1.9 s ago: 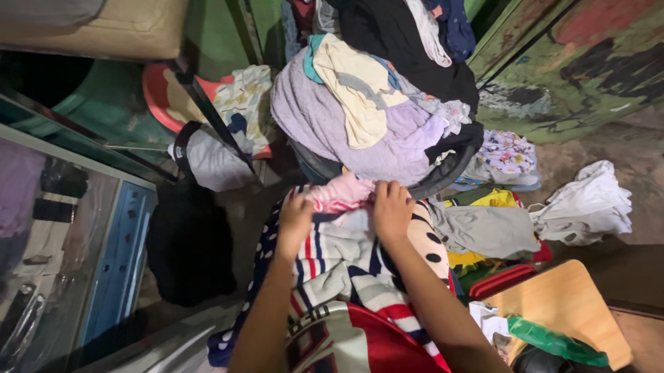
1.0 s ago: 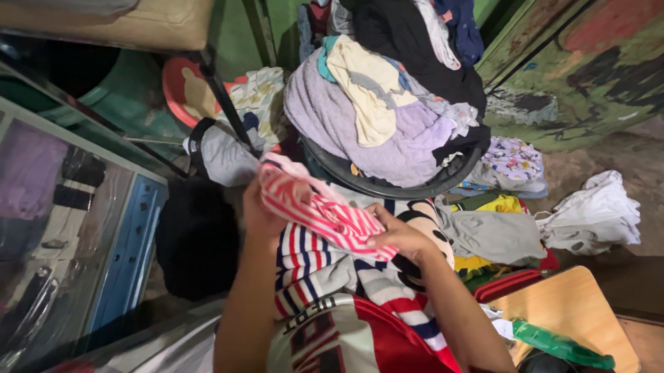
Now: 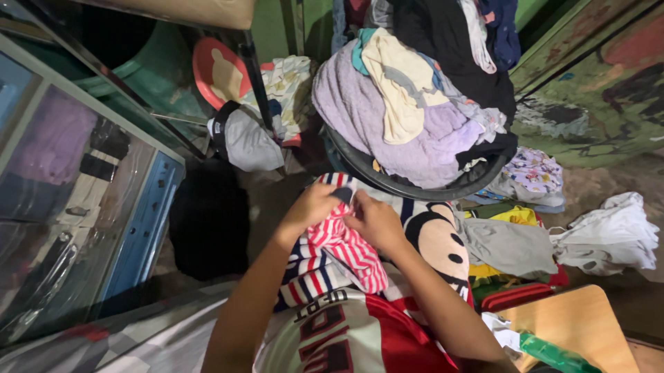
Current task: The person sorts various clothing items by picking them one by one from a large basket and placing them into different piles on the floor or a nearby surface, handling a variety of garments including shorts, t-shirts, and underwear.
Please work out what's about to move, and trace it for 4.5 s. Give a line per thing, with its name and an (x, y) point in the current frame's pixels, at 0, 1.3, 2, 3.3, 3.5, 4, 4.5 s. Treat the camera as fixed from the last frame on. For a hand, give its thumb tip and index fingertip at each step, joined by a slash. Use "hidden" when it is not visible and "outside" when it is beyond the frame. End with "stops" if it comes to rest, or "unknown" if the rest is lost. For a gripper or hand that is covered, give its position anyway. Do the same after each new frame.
red and white striped underwear: (345, 238) (273, 183) (268, 202) (303, 181) (290, 175) (270, 196) (253, 188)
left hand: (338, 200)/(339, 198) (265, 143)/(274, 142) (232, 174)/(238, 154) (237, 175)/(240, 169) (233, 165)/(228, 149) (272, 180)/(264, 172) (244, 161)/(240, 151)
right hand: (346, 218)/(354, 203) (290, 171)/(282, 143) (317, 183)/(292, 183) (360, 185)/(362, 175) (341, 160)/(349, 154) (294, 178)/(292, 167) (282, 161)/(284, 147)

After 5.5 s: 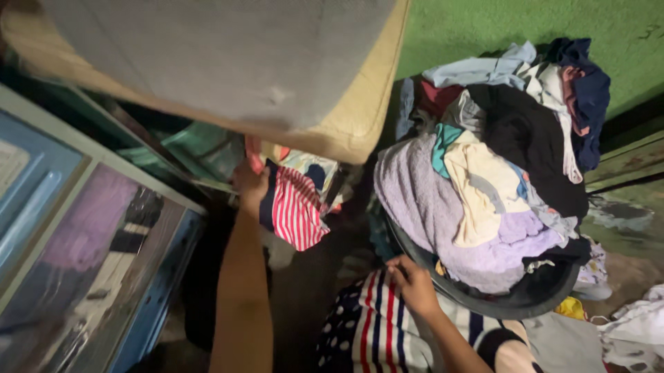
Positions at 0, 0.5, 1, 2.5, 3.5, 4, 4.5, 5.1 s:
red and white striped underwear: (294, 205) (299, 218) (302, 209) (294, 222) stops
navy patterned pants: (586, 95) (586, 95) (586, 95) (586, 95) (531, 228) (479, 248) (465, 282) (444, 308)
dusty pink garment: (572, 98) (572, 98) (572, 98) (572, 98) (572, 98) hidden hidden (502, 293)
left hand: (268, 165)/(256, 158) (268, 142)/(262, 149) (303, 204)/(294, 189) (335, 248)/(327, 232) (469, 288)/(467, 281) (375, 330)/(371, 310) (482, 299)/(489, 270) (461, 344)/(472, 335)
right hand: (391, 267)/(390, 265) (383, 274)/(382, 271) (381, 263)/(380, 260) (543, 197)/(563, 189) (462, 371)/(450, 369) (565, 236)/(553, 229) (467, 343)/(462, 320) (481, 310)/(483, 299)

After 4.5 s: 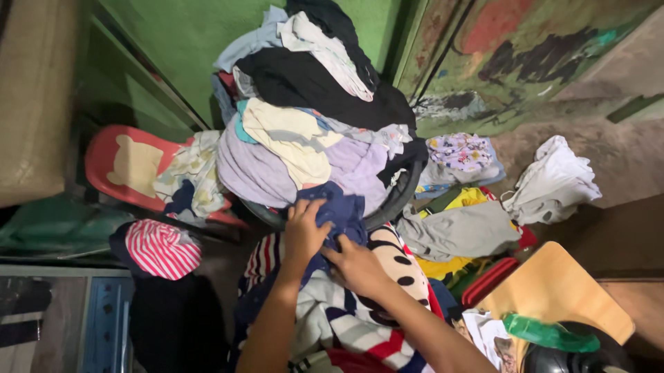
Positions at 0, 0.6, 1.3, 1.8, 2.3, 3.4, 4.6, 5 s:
navy patterned pants: (334, 218) (316, 251) (323, 267) (342, 236) (345, 238) (355, 250) (338, 256) (345, 208)
dusty pink garment: hidden (316, 212) (316, 220) (401, 165) (478, 158) (246, 286) (243, 322) (243, 322)
left hand: (332, 226)/(322, 200) (328, 271)/(327, 259) (331, 264)/(305, 244) (333, 258)/(332, 252) (331, 266)/(319, 254) (230, 291)/(229, 280) (299, 259)/(293, 235) (241, 248)/(226, 249)
right hand: (340, 267)/(328, 251) (332, 235)/(330, 225) (324, 220)/(326, 221) (452, 79)/(452, 84) (488, 133)/(481, 130) (302, 236)/(298, 227) (368, 231)/(371, 219) (405, 175)/(414, 161)

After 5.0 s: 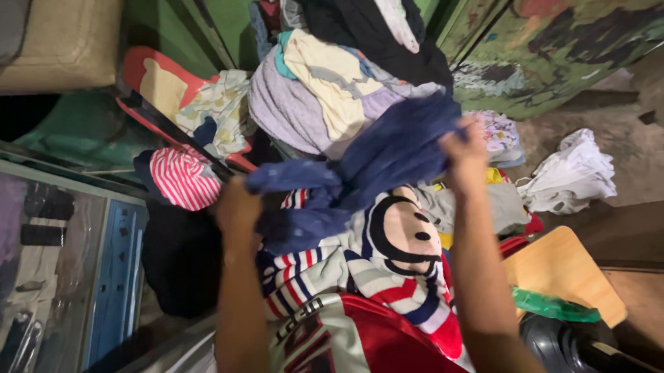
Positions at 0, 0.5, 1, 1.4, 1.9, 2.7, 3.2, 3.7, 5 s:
navy patterned pants: (368, 166) (379, 75) (341, 42) (146, 186) (105, 259) (165, 246) (169, 251) stops
white t-shirt with graphic print: (396, 23) (396, 23) (396, 23) (396, 23) (396, 23) (396, 23) (396, 23) (396, 23) outside
left hand: (259, 188)/(245, 187) (352, 188)/(298, 124) (191, 112)/(195, 86) (12, 217)/outside (42, 260)/(12, 251) (165, 283)/(149, 276) (188, 272)/(176, 262) (301, 245)/(286, 226) (327, 198)/(324, 195)
right hand: (439, 139)/(452, 126) outside outside (309, 147)/(300, 147) (304, 175)/(300, 177) (329, 198)/(326, 197) (338, 200)/(334, 201) (355, 178)/(354, 180) (386, 35)/(395, 29)

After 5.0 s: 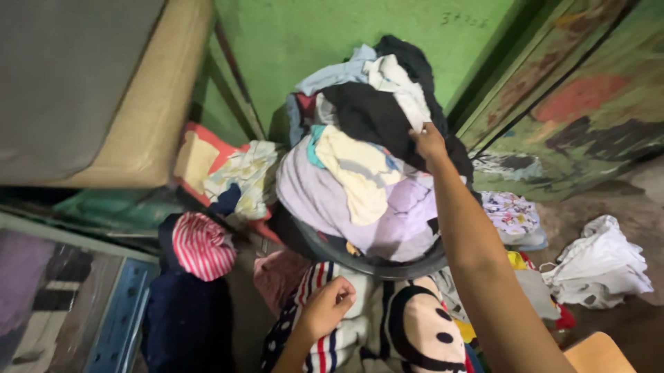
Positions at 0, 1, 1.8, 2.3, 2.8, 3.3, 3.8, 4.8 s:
black underwear: (409, 62) (463, 196) (389, 290) (406, 306) (396, 326) (431, 353) (411, 341) outside
white t-shirt with graphic print: (403, 91) (455, 187) stops
left hand: (353, 296)/(350, 291) (337, 272)/(323, 251) (337, 280)/(338, 270) (381, 318)/(369, 305) (348, 295)/(349, 283) (367, 307)/(362, 280) (332, 268)/(340, 260) (422, 300)/(424, 298)
right hand: (411, 134)/(418, 128) (437, 211)/(464, 201) (394, 328)/(394, 302) (376, 314)/(388, 297) (417, 299)/(423, 290) (439, 296)/(427, 280) (461, 301)/(449, 285) (448, 265)/(457, 252)

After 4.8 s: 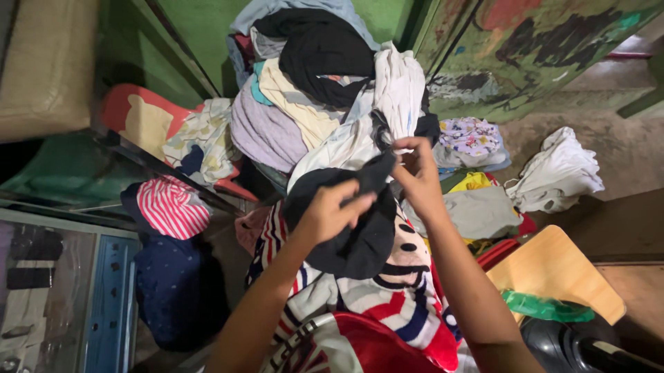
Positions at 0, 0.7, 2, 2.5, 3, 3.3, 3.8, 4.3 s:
black underwear: (344, 220) (341, 201) (536, 204) (472, 214) stops
white t-shirt with graphic print: (398, 88) (398, 88) (398, 88) (397, 99) (398, 101) (360, 170) (314, 189) (376, 179)
left hand: (366, 197)/(370, 197) (294, 110)/(314, 124) (319, 202)/(327, 200) (329, 205)/(325, 200) (337, 192)/(336, 187) (312, 186)/(310, 184) (263, 179)/(277, 171) (359, 164)/(372, 155)
right hand: (391, 167)/(398, 152) (378, 221)/(382, 191) (496, 194)/(501, 188) (388, 150)/(383, 148) (397, 148)/(401, 144) (320, 217)/(318, 214) (363, 234)/(359, 230) (380, 173)/(372, 151)

